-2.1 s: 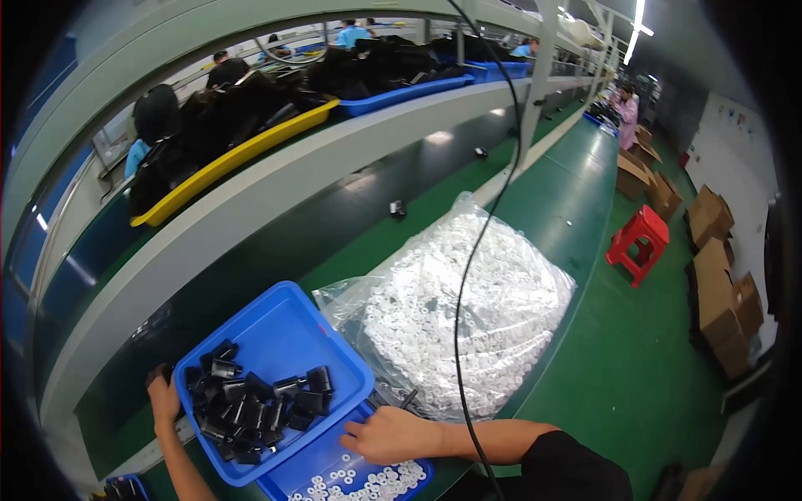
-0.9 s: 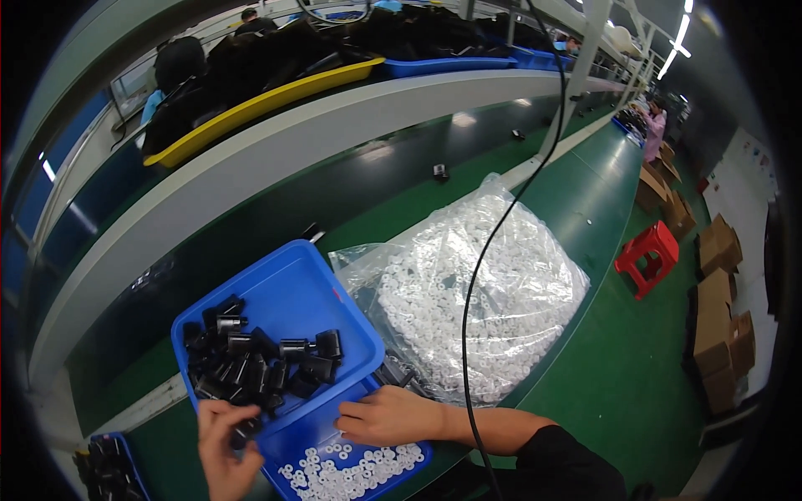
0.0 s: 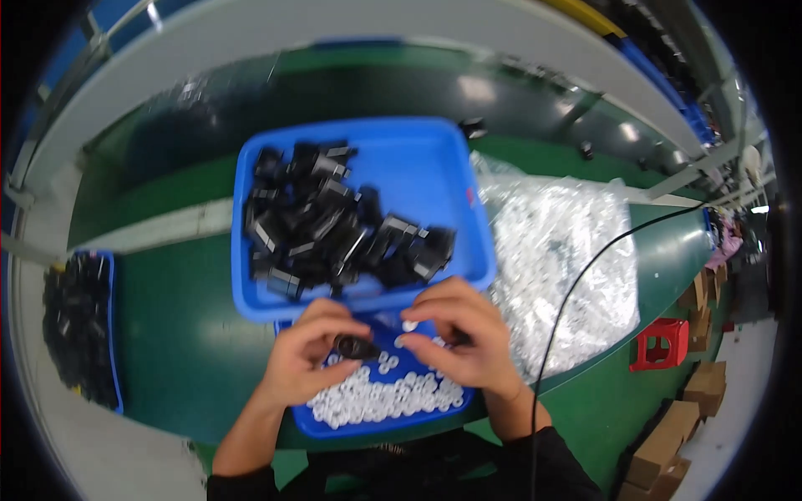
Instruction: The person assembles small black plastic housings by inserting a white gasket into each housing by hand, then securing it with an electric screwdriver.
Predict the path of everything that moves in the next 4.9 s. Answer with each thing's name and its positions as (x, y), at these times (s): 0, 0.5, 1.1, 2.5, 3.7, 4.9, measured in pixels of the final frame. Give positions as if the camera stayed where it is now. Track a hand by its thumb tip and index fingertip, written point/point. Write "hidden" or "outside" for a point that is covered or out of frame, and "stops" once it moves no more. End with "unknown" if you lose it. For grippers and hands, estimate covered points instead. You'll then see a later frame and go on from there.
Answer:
black plastic housing: (356, 347) (373, 363) (374, 367) (371, 379) stops
thin black rod tool: (459, 337) hidden hidden (369, 367) (359, 377) (356, 374)
white ring gasket: (410, 324) (376, 375) hidden hidden hidden hidden
left hand: (356, 370)/(362, 331) (373, 384)/(379, 348) (380, 385)/(376, 348) (389, 386)/(374, 358) (395, 393)/(378, 362) (394, 396)/(375, 363)
right hand: (404, 342)/(405, 317) (380, 393)/(379, 361) (376, 379)/(375, 334) (454, 389)/(395, 397) (434, 416)/(366, 401) (438, 400)/(366, 400)

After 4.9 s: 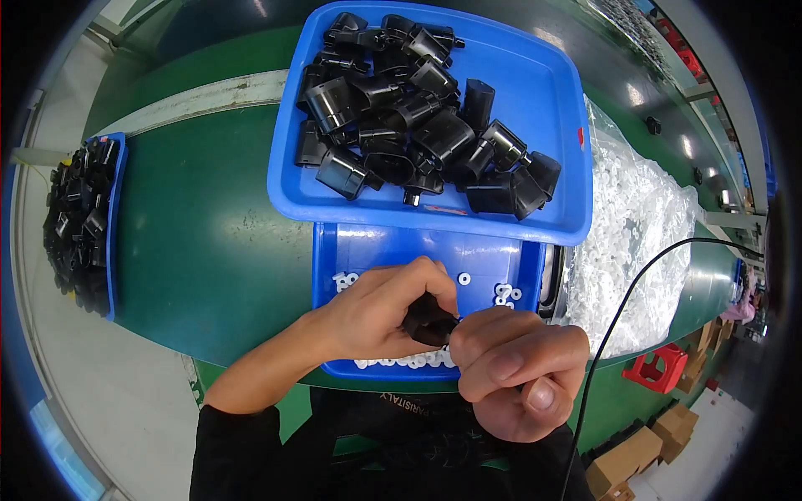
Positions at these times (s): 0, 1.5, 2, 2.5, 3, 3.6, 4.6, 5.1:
black plastic housing: (430, 322) (437, 316) (457, 302) (247, 28) outside hidden outside outside
black plastic housing: hidden hidden hidden hidden hidden hidden (306, 127) (347, 102)
thin black rod tool: (451, 327) (552, 284) (546, 280) (545, 279) (532, 275) (567, 270) (582, 276) (584, 277)
left hand: (450, 347)/(445, 302) (418, 324)/(420, 277) (410, 305)/(421, 261) (250, 56)/(235, 25) (284, 21)/(274, 6) (295, 92)/(297, 56) (313, 129)/(326, 102) (331, 144)/(357, 71)
right hand: (558, 387)/(460, 370) (480, 389)/(475, 349) (451, 330)/(441, 304) (447, 307)/(461, 283) (464, 292)/(465, 284) (484, 291)/(498, 285) (499, 285)/(514, 280) (507, 285)/(521, 279)

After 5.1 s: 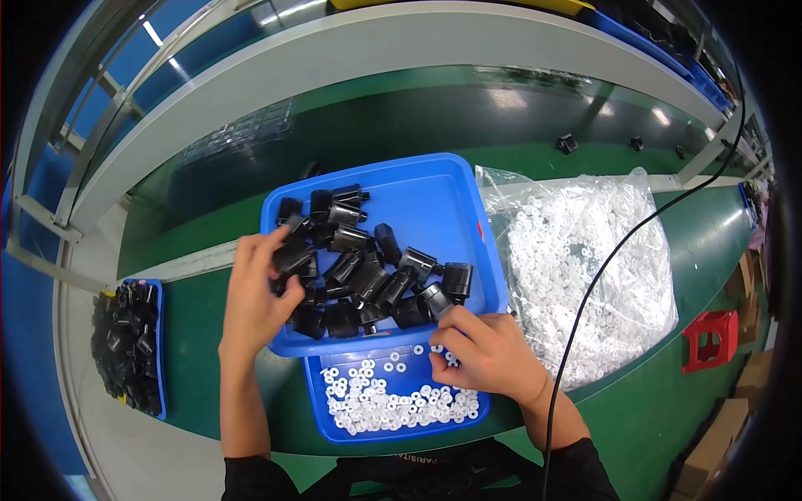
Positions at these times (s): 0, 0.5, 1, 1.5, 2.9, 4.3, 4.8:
black plastic housing: (292, 258) (371, 350) (412, 374) (410, 379) (422, 392) (420, 399) (397, 396)
thin black rod tool: (507, 322) (501, 323) (484, 373) hidden hidden hidden (461, 379)
white ring gasket: hidden hidden (435, 375) hidden (420, 385) hidden hidden
left hand: (292, 286)/(291, 237) (385, 380)/(371, 322) (407, 398)/(401, 360) (404, 404)/(401, 369) (406, 400)/(415, 336) (403, 407)/(422, 347) (414, 407)/(427, 376)
right hand: (444, 351)/(446, 343) (444, 362)/(430, 352) (431, 384)/(430, 362) (413, 404)/(409, 361) (425, 399)/(413, 360) (430, 403)/(407, 366) (592, 397)/(547, 409)

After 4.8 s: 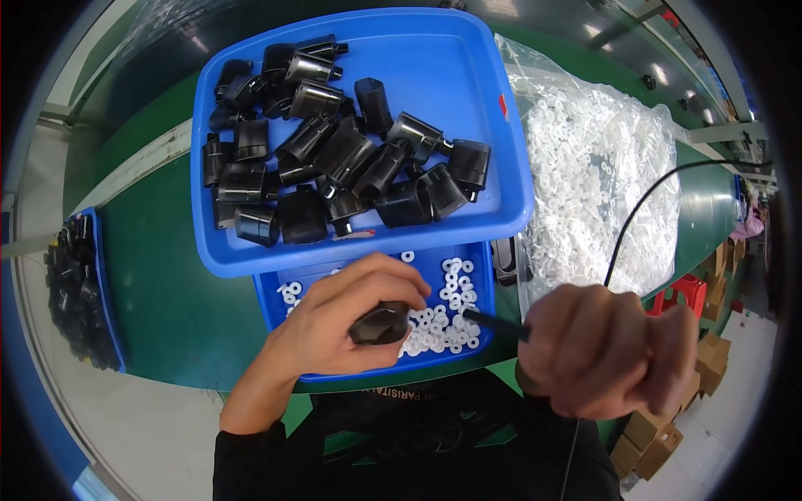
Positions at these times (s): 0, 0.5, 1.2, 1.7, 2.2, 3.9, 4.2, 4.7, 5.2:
black plastic housing: (380, 324) (389, 327) (385, 323) (386, 318) (381, 322) (381, 315) (373, 322) (324, 326) (302, 204)
thin black rod tool: (499, 326) (471, 368) (446, 364) (373, 332) hidden hidden hidden (458, 274) (464, 261)
left hand: (402, 339)/(421, 298) (401, 338)/(410, 302) (411, 337)/(401, 298) (406, 336)/(399, 303) (415, 349)/(403, 303) (411, 339)/(397, 299) (403, 334)/(389, 295) (367, 320)/(352, 304) (277, 262)/(265, 199)
right hand: (675, 376)/(640, 395) (566, 384)/(532, 350) (486, 366)/(420, 334) (572, 447)/(455, 382) (504, 395)/(390, 367) (477, 400)/(405, 369) (463, 363)/(394, 359) (482, 362)/(473, 347) (388, 288)/(375, 253)

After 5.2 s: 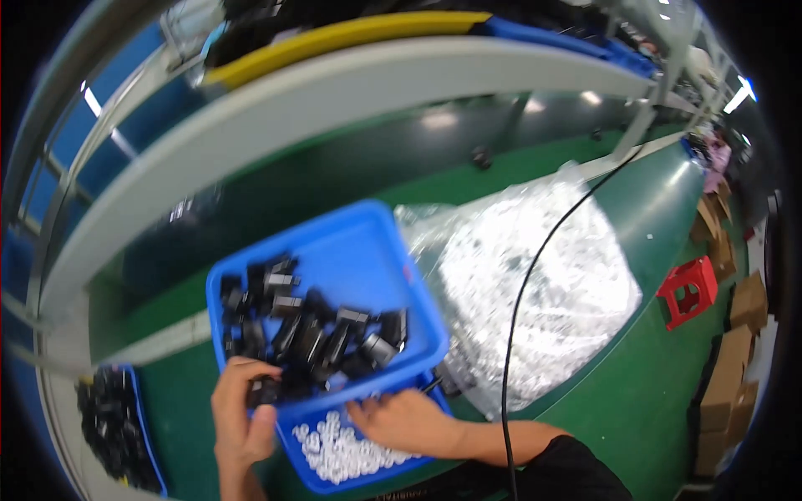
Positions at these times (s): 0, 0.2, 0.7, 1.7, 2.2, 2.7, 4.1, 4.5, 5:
black plastic housing: (263, 391) (216, 309) (252, 207) (316, 218) stops
black plastic housing: hidden hidden hidden (255, 360) (250, 365) (244, 393) (344, 424) (351, 426) (352, 420)
thin black rod tool: (431, 386) (424, 386) (428, 384) (413, 383) (409, 390) (409, 387) (407, 410) (403, 444) (401, 435)
white ring gasket: hidden hidden hidden hidden hidden hidden (367, 431) (360, 424) (351, 417)
left hand: (283, 406)/(271, 372) (236, 308)/(225, 283) (263, 219)/(254, 202) (268, 364)/(257, 339) (264, 376)/(252, 352) (267, 408)/(240, 375) (361, 437)/(331, 394) (364, 440)/(356, 402) (370, 437)/(347, 392)
right hand: (376, 418)/(361, 395) (369, 417)/(368, 406) (367, 420)/(366, 406) (361, 427)/(364, 418) (361, 436)/(356, 427) (355, 437)/(357, 428) (368, 439)/(359, 423) (364, 453)/(346, 422) (361, 436)/(351, 406)

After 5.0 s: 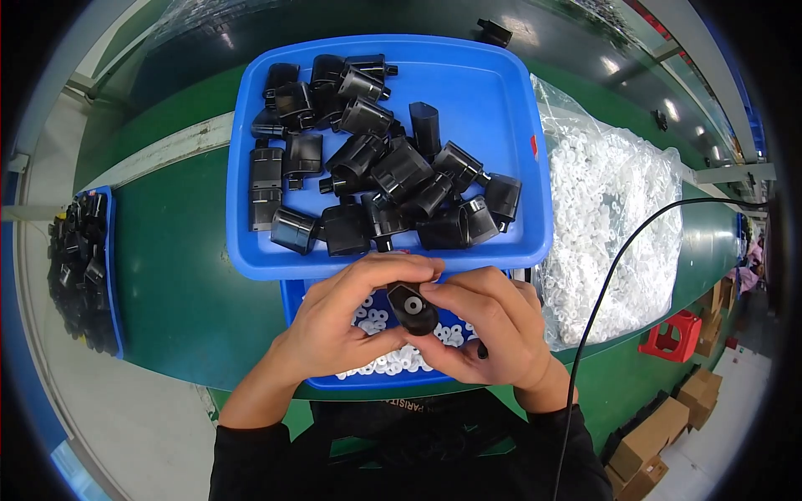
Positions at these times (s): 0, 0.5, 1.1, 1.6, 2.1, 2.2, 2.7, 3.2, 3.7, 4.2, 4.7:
black plastic housing: (412, 309) (408, 313) (413, 333) (411, 340) (400, 335) (399, 330) (399, 334) (358, 313) (278, 36) (284, 24) (303, 13)
thin black rod tool: (482, 351) (476, 358) (488, 374) (470, 384) (470, 380) (412, 345) (476, 358) (524, 365) (519, 285) (503, 292) (511, 302)
left hand: (418, 337)/(421, 267) (408, 339)/(421, 257) (417, 345)/(429, 311) (419, 352)/(428, 310) (421, 344)/(416, 304) (420, 344)/(414, 302) (423, 347)/(417, 310) (381, 314)/(376, 284) (302, 65)/(279, 33) (289, 38)/(278, 18) (316, 157)/(303, 114)
right hand: (413, 335)/(432, 292) (424, 332)/(424, 291) (681, 398)/(658, 415) (549, 400)/(502, 283) (510, 379)/(451, 360) (530, 393)/(458, 381) (512, 396)/(440, 388) (492, 399)/(476, 388) (444, 295)/(438, 271) (425, 300)/(430, 295) (435, 312)/(440, 308)

